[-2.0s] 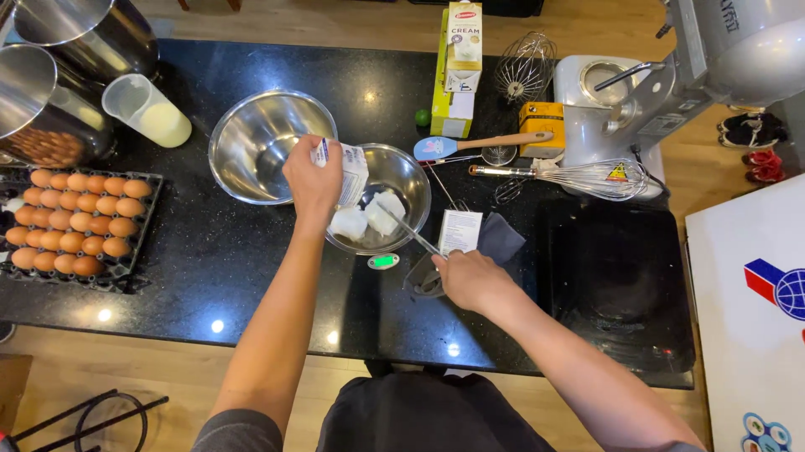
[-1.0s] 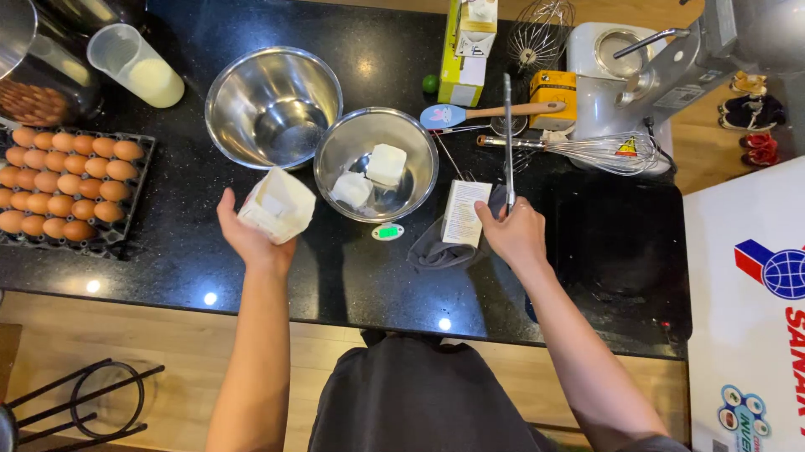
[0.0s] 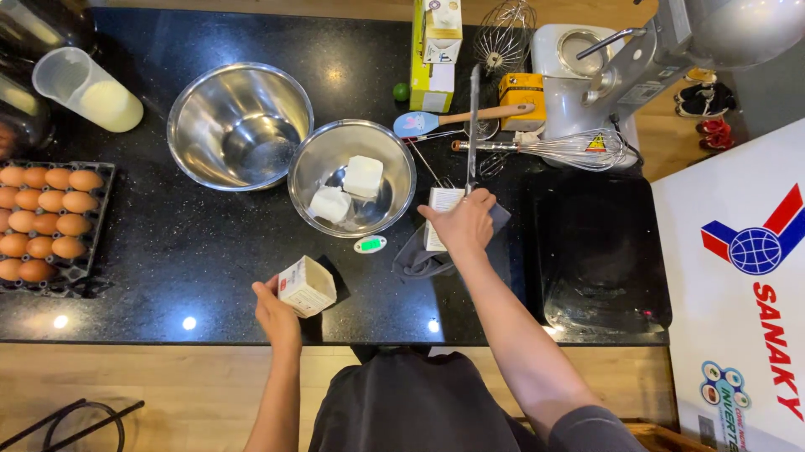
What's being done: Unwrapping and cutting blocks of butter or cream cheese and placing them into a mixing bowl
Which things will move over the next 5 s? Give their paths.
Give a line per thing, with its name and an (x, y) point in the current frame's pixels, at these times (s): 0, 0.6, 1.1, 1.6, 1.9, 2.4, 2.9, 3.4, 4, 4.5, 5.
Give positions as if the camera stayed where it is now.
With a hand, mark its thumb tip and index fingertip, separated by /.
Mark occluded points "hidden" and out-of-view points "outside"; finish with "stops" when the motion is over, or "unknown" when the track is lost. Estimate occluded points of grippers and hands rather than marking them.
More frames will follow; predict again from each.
long serrated knife: (473, 148) (511, 205) (489, 243) (507, 241) (501, 183) (450, 139) (472, 147) (523, 147) (336, 216) (237, 236) (240, 237)
whip topping carton half with red logo: (306, 286) (388, 283) (402, 283) (400, 290) (361, 292) (317, 295) (300, 306) stops
white carton half filled with solid cream: (444, 217) (454, 238) (451, 252) stops
small steel mixing bowl: (352, 178) (352, 178) (352, 178) (352, 178) (352, 178) (352, 178) (352, 178) (348, 180) (236, 217) (206, 234) (200, 236)
larger white cream block: (364, 176) (364, 176) (364, 176) (364, 176) (364, 176) (364, 176) (364, 176) (357, 181) (249, 211) (226, 228) (228, 227)
smaller white cream block: (330, 205) (330, 205) (330, 205) (330, 205) (330, 205) (330, 205) (330, 205) (325, 209) (220, 240) (194, 251) (194, 251)
left hand: (257, 285)/(281, 276) (331, 262)/(386, 261) (350, 243)/(411, 252) (344, 253)/(406, 260) (305, 271)/(350, 270) (265, 270)/(298, 274) (278, 228)/(277, 235) (299, 212)/(295, 212) (196, 246)/(188, 249) (154, 241)/(162, 248) (150, 249)/(166, 261)
right hand: (422, 210)/(477, 197) (435, 247)/(485, 231) (435, 273)/(476, 254) (470, 289)/(503, 267) (501, 238)/(516, 233) (456, 194)/(479, 199) (470, 202)/(495, 209) (504, 212)/(532, 224) (346, 252)/(379, 262) (249, 247)/(281, 240) (264, 247)/(280, 241)

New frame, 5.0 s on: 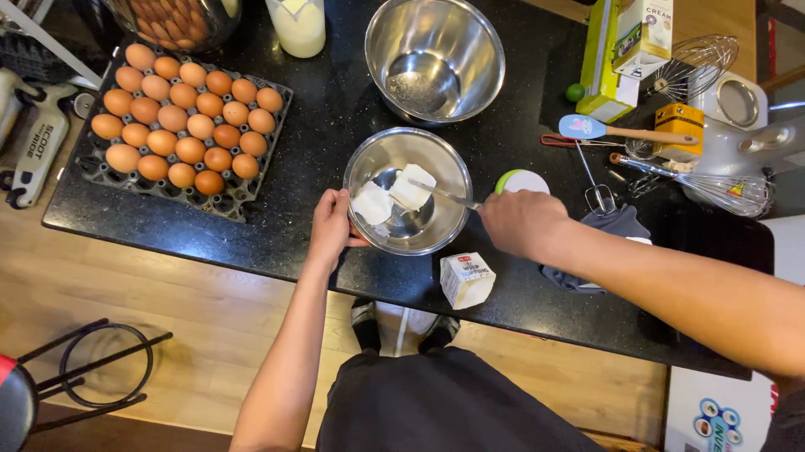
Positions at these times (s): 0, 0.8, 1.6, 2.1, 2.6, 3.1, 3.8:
right hand: (497, 219)/(505, 216) (477, 226)/(504, 226) (488, 225)/(516, 229) (489, 223)/(517, 226) (514, 225)/(511, 231) (487, 199)/(501, 202) (469, 213)/(496, 231)

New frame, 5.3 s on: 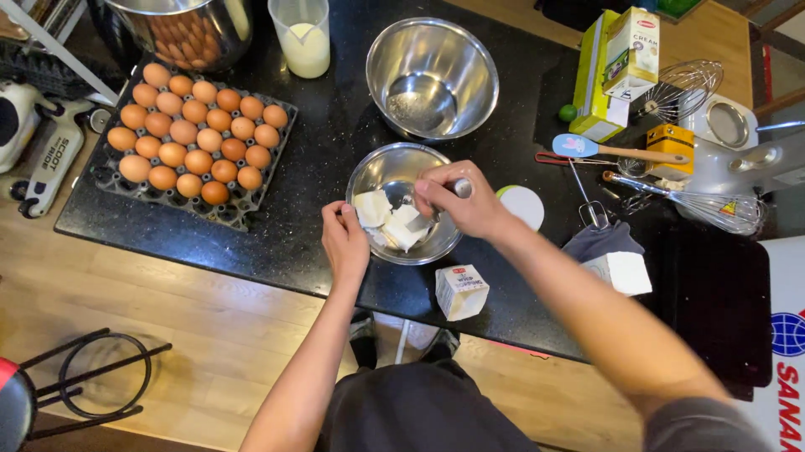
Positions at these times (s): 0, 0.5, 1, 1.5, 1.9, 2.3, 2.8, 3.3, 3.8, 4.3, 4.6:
long serrated knife: (450, 192) (419, 163) (394, 163) (414, 166) (463, 231) (469, 239) (469, 256) (476, 241) (470, 247) (470, 243) (471, 238)
larger white cream block: (406, 226) (416, 212) (411, 208) (419, 212) (430, 214) (431, 223) (431, 223) (433, 229) (417, 233) (417, 228) (424, 223)
left hand: (350, 205)/(346, 201) (347, 192)/(350, 210) (347, 193)/(351, 212) (345, 194)/(351, 213) (345, 192)/(349, 215) (347, 191)/(349, 216) (345, 190)/(347, 217) (347, 191)/(349, 216) (348, 190)/(350, 216) (397, 222)/(335, 204) (403, 226)/(339, 191)
right hand: (414, 186)/(429, 211) (389, 144)/(405, 170) (356, 120)/(375, 139) (387, 110)/(393, 126) (479, 208)/(484, 241) (495, 216)/(494, 249) (448, 249)/(467, 264) (494, 218)/(495, 234) (483, 256)/(520, 260) (488, 261)/(504, 254) (487, 248)/(503, 249)

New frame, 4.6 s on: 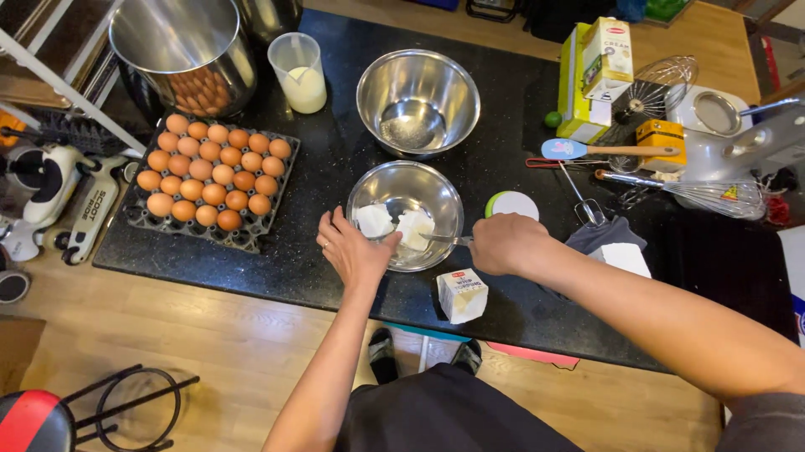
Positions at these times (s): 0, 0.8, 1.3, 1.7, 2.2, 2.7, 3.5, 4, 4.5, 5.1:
long serrated knife: (460, 240) (461, 234) (457, 236) (449, 242) (443, 246) (452, 246) (437, 230) (449, 245) (457, 253) (446, 269)
larger white cream block: (415, 230) (422, 238) (417, 236) (410, 235) (403, 235) (396, 241) (401, 231) (401, 231) (405, 245) (396, 244)
left hand: (398, 236)/(336, 208) (394, 237)/(348, 181) (396, 232)/(342, 195) (371, 208)/(347, 192) (366, 206)/(343, 193) (365, 207)/(343, 191) (398, 235)/(349, 183) (368, 209)/(347, 193) (358, 212)/(353, 189) (359, 210)/(356, 192)
right hand: (475, 248)/(492, 248) (480, 247)/(500, 253) (471, 243)/(489, 244) (478, 258)/(484, 261) (490, 269)/(469, 261) (463, 244)/(493, 258) (453, 240)/(486, 264) (501, 258)/(502, 262) (469, 257)/(518, 263) (460, 275)/(495, 283)

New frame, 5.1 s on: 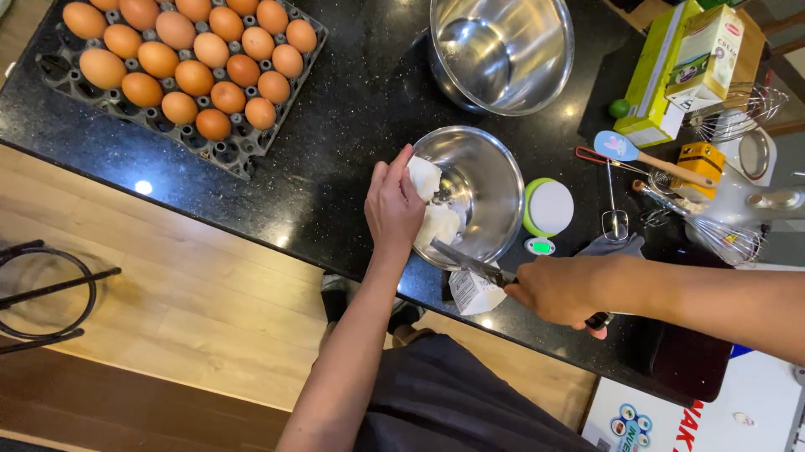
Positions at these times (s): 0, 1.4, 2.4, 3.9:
long serrated knife: (493, 275) (506, 261) (493, 253) (521, 246)
larger white cream block: (438, 227) (467, 232) (452, 223) (466, 231)
smaller white cream block: (423, 177) (435, 184) (453, 175) (440, 167)
right hand: (512, 290)/(545, 308) (532, 295)/(541, 314) (500, 257)/(519, 289) (550, 269)/(566, 290)

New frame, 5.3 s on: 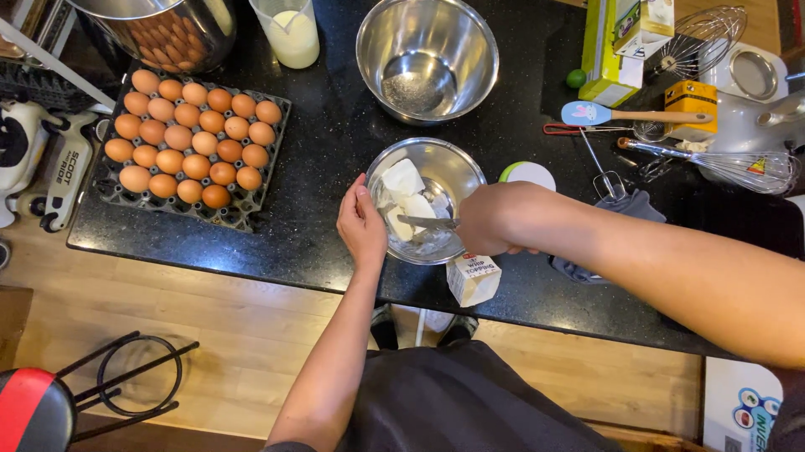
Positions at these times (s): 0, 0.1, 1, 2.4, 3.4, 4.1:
long serrated knife: (443, 223) (442, 226) (463, 233) (499, 237) (486, 241) (497, 257)
larger white cream block: (410, 216) (411, 216) (414, 217) (425, 217) (423, 215) (434, 235)
right hand: (491, 237)/(511, 249) (493, 239)/(511, 251) (486, 252)/(501, 248) (515, 253)/(556, 281) (503, 266)/(535, 260) (530, 275)/(544, 273)

